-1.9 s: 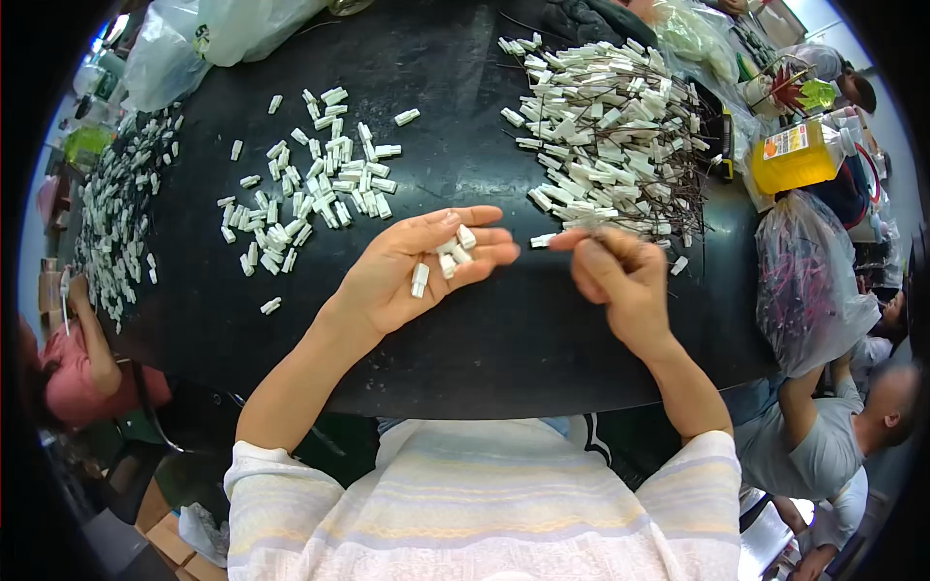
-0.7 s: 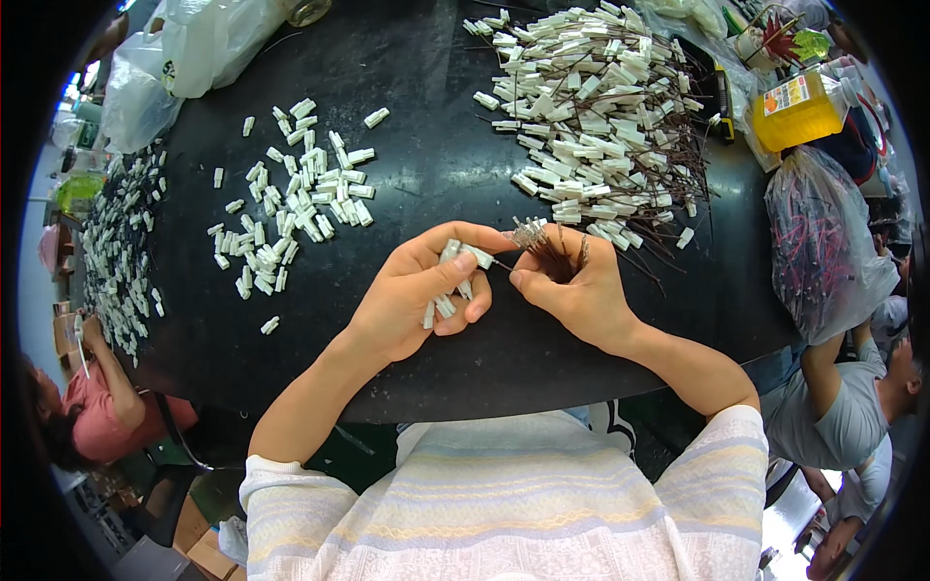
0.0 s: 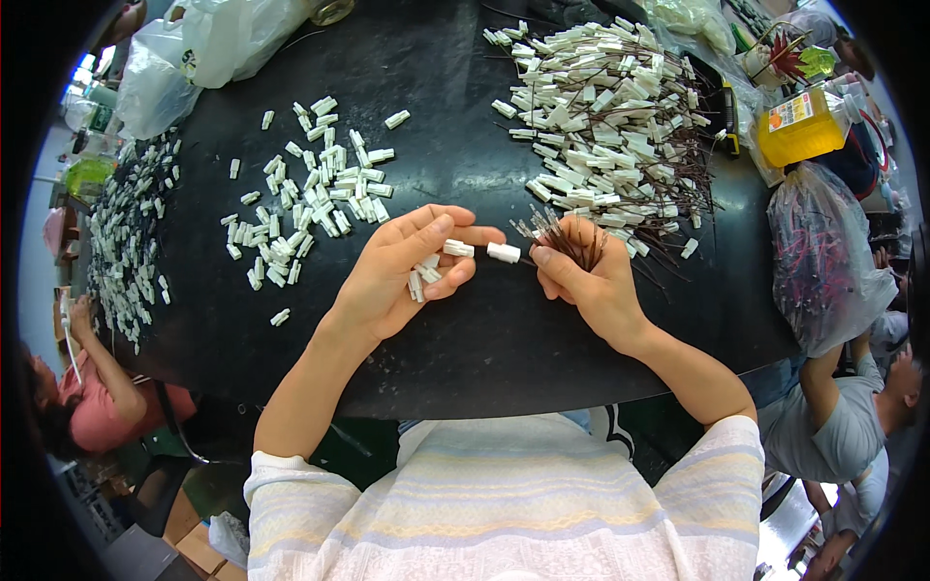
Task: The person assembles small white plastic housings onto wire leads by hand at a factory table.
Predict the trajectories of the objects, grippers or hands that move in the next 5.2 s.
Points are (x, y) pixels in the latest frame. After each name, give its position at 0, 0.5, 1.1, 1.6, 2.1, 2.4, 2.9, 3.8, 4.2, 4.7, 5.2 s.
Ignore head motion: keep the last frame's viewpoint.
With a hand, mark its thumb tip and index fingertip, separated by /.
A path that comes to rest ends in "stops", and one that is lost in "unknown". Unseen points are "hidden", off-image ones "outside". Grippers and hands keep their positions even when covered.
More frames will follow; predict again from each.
bundle of brown wire leads: (564, 244) (562, 253) (549, 262) (553, 265) (562, 254) (560, 244) (555, 251) (555, 255) (547, 262) (553, 246) (714, 163)
handful of white plastic housings: (433, 269) (441, 262) (459, 260) (466, 258) (482, 269) (447, 271) (430, 259) (471, 253) (482, 270) (450, 280) (440, 258)
left hand: (448, 213)/(481, 210) (461, 232)/(485, 222) (470, 238)/(472, 232) (473, 240)/(470, 237) (496, 266)/(488, 260) (476, 240)/(488, 241) (440, 226)/(469, 220) (468, 245)/(479, 259) (484, 258)/(481, 281) (473, 233)/(493, 264) (451, 224)/(482, 218)
right hand: (540, 253)/(543, 257) (532, 263)/(533, 265) (526, 273)/(541, 275) (526, 272)/(540, 276) (530, 267)/(535, 260) (532, 253)/(536, 254) (534, 259)/(537, 257) (529, 269)/(534, 265) (526, 276)/(533, 269) (533, 263)/(542, 251) (714, 146)/(719, 134)

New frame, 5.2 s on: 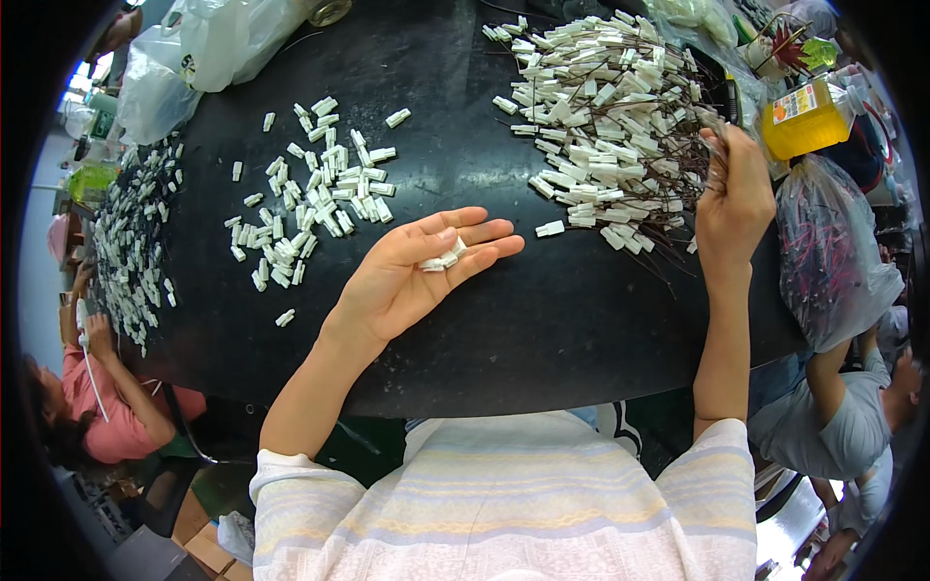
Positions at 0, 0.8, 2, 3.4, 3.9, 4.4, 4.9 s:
bundle of brown wire leads: (716, 157) (571, 251) (588, 241) (550, 267) (629, 206) (615, 230) (555, 257)
handful of white plastic housings: (443, 257) (474, 261) (441, 241) (496, 270) (449, 258) (451, 254) (490, 261)
left hand: (453, 223)/(485, 216) (478, 243)/(489, 235) (452, 230)/(481, 214) (497, 278)/(498, 265) (453, 240)/(490, 215) (448, 217)/(497, 238) (475, 250)/(497, 254)
right hand: (717, 140)/(721, 128) (537, 265)/(556, 269) (560, 239)/(553, 240) (529, 283)/(534, 270) (614, 197)/(611, 189) (603, 234)/(587, 219) (534, 265)/(536, 257)

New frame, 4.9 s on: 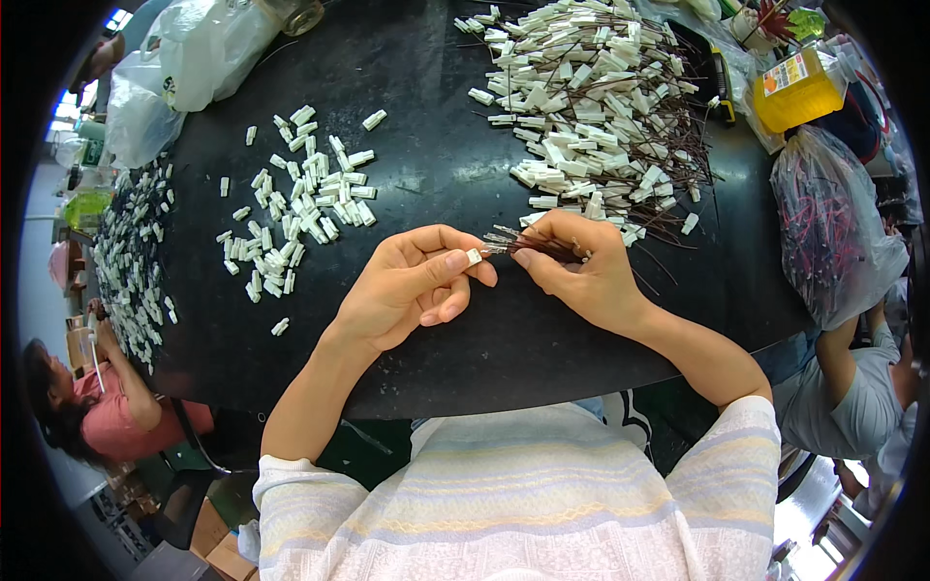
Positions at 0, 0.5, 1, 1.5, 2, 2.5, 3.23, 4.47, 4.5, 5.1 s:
bundle of brown wire leads: (542, 248) (531, 258) (666, 146) (742, 126) (670, 185) (538, 217) (490, 189) (545, 219) (544, 215) (548, 223)
handful of white plastic housings: (474, 257) (493, 277) hidden hidden hidden hidden hidden hidden hidden hidden
handful of white plastic housings: hidden hidden hidden hidden hidden hidden hidden (269, 168) (271, 167) (432, 247)
pile of brown leads with white housings: (593, 113) (593, 113) (593, 113) (614, 97) (593, 97) stops
left hand: (457, 247)/(481, 250) (488, 275)/(482, 275) (506, 241)/(512, 228) (643, 258)/(690, 199) (589, 232)/(590, 148) (370, 180)/(344, 152) (340, 168)/(321, 161) (251, 162)/(270, 131) (255, 160)/(273, 127) (445, 215)/(471, 203)
right hand: (520, 258)/(523, 249) (522, 268)/(524, 263) (639, 134)/(609, 147) (753, 103)/(733, 105) (660, 180)/(637, 186) (537, 223)/(524, 242) (477, 215)/(471, 231) (537, 228)/(527, 245) (539, 227)/(529, 244) (531, 241)/(532, 240)

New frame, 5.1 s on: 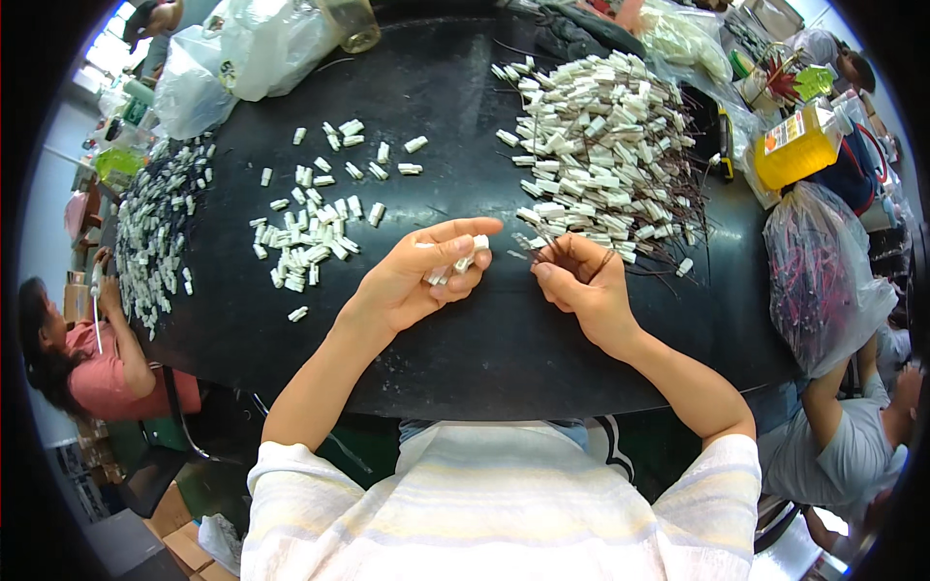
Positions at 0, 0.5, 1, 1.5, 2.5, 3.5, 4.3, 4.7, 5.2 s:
bundle of brown wire leads: (557, 254) (556, 268) (559, 268) (566, 250) (550, 284) (543, 289) (581, 245) (558, 278) (541, 285)
handful of white plastic housings: (453, 261) (466, 270) (474, 268) (452, 264) (474, 292) (480, 300) (440, 276) (465, 282) (477, 287)
left hand: (469, 234)/(492, 229) (489, 272)/(495, 263) (494, 256)/(510, 254) (467, 255)/(493, 240) (488, 290)/(488, 276) (502, 305)/(508, 292) (466, 239)/(486, 277) (497, 282)/(489, 267) (498, 287)/(492, 274)
right hand: (540, 269)/(541, 268) (531, 281)/(541, 281) (533, 280)/(531, 275) (552, 258)/(549, 258) (541, 296)/(542, 288) (533, 294)/(530, 288) (568, 242)/(564, 237) (543, 283)/(547, 283) (535, 291)/(539, 291)

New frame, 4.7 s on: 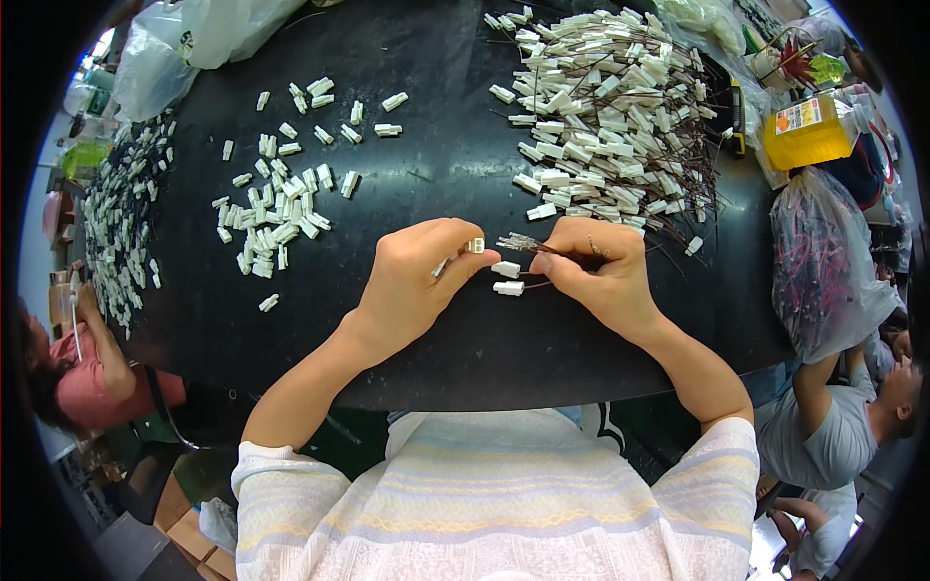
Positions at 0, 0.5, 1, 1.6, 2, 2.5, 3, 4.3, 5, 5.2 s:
bundle of brown wire leads: (559, 254) (539, 261) (543, 258) (638, 184) (667, 156) (625, 241) (546, 249) (579, 236) (549, 246) (550, 245)
handful of white plastic housings: (453, 259) (467, 265) (452, 270) (443, 246) (435, 240) (445, 246) (448, 256) (433, 243) (439, 267) (436, 246)
left hand: (490, 258)/(481, 241) (491, 264)/(484, 249) (493, 272)/(492, 253) (461, 215)/(493, 214) (463, 219)/(481, 241) (472, 220)/(484, 238) (477, 229)/(489, 247) (458, 222)/(483, 206) (463, 230)/(486, 241) (469, 236)/(478, 223)
right hand: (542, 260)/(546, 260) (533, 268)/(537, 268) (536, 261)/(533, 256) (622, 173)/(622, 166) (654, 152)/(636, 155) (604, 235)/(597, 223) (533, 260)/(536, 272) (563, 244)/(543, 250) (529, 265)/(541, 261) (529, 266)/(541, 262)

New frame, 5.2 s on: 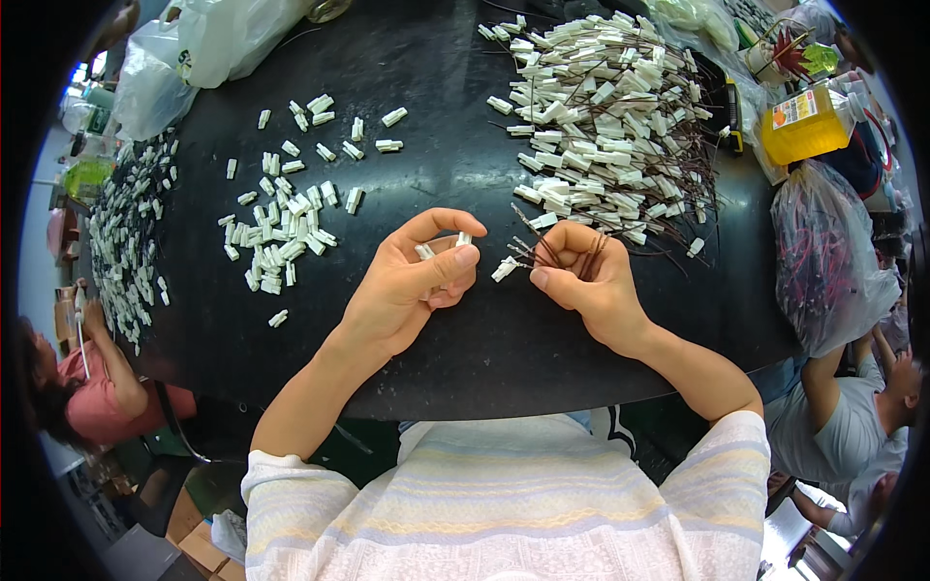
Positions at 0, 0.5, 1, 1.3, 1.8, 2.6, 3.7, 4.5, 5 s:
bundle of brown wire leads: (552, 253) (553, 253) (547, 267) (582, 218) (685, 160) (548, 246) (552, 253) (577, 225) (554, 251)
handful of white plastic housings: (440, 259) (449, 263) (448, 274) (450, 271) (451, 271) (442, 265) (458, 275) (436, 259) (451, 260)
left hand: (472, 248)/(480, 234) (469, 244)/(483, 241) (494, 277)/(501, 272) (466, 237)/(499, 231) (476, 254)/(499, 244) (465, 233)/(493, 239) (480, 255)/(506, 253) (453, 226)/(485, 232) (463, 248)/(488, 232)
right hand: (532, 275)/(544, 270) (531, 272)/(544, 269) (525, 290)/(526, 279) (570, 225)/(565, 221) (692, 146)/(681, 145) (541, 248)/(538, 255) (528, 267)/(530, 259) (570, 225)/(565, 224) (540, 263)/(548, 258)

